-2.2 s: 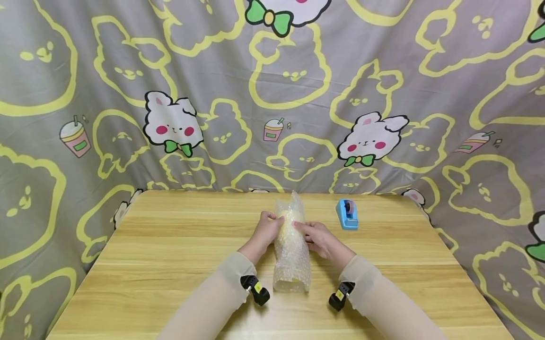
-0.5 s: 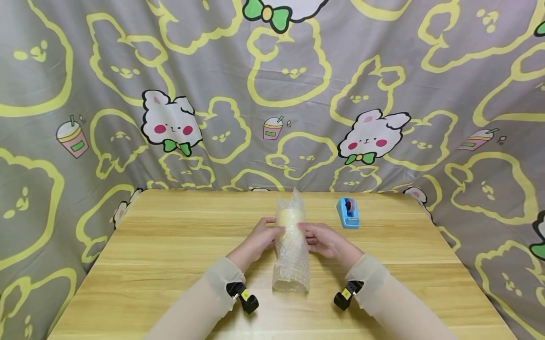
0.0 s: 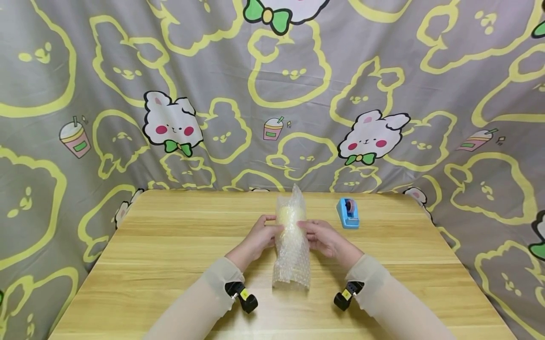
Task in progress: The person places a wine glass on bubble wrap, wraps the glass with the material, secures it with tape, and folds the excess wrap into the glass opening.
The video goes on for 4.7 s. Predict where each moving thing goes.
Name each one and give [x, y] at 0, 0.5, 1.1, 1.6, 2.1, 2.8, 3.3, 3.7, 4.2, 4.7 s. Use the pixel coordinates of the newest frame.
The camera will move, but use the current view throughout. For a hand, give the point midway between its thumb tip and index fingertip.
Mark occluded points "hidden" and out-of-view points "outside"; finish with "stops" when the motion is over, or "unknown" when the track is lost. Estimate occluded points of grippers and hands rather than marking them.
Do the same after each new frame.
bubble-wrapped wine glass: [291, 239] [291, 234] [292, 226] [291, 223] [290, 220] stops
left hand: [281, 223] [280, 216] [280, 209] [278, 207] [277, 207] [277, 208] [276, 207] [280, 203] [281, 200] [281, 197]
right hand: [298, 225] [301, 217] [302, 209] [302, 207] [302, 209] [301, 209] [300, 207] [299, 208] [298, 207] [300, 197]

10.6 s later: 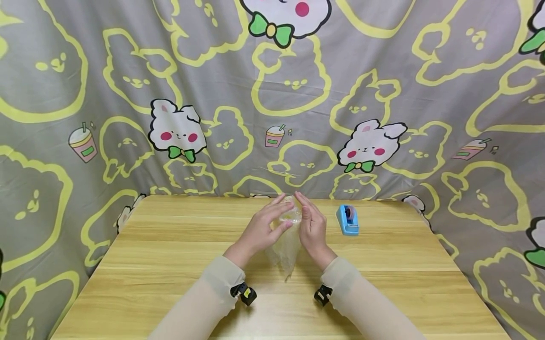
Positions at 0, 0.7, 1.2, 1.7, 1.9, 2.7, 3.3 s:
left hand: [294, 215] [293, 219] [291, 220] [291, 221] [289, 221] stops
right hand: [301, 200] [299, 209] [297, 215] [299, 216] [300, 216] [297, 222] [297, 221]

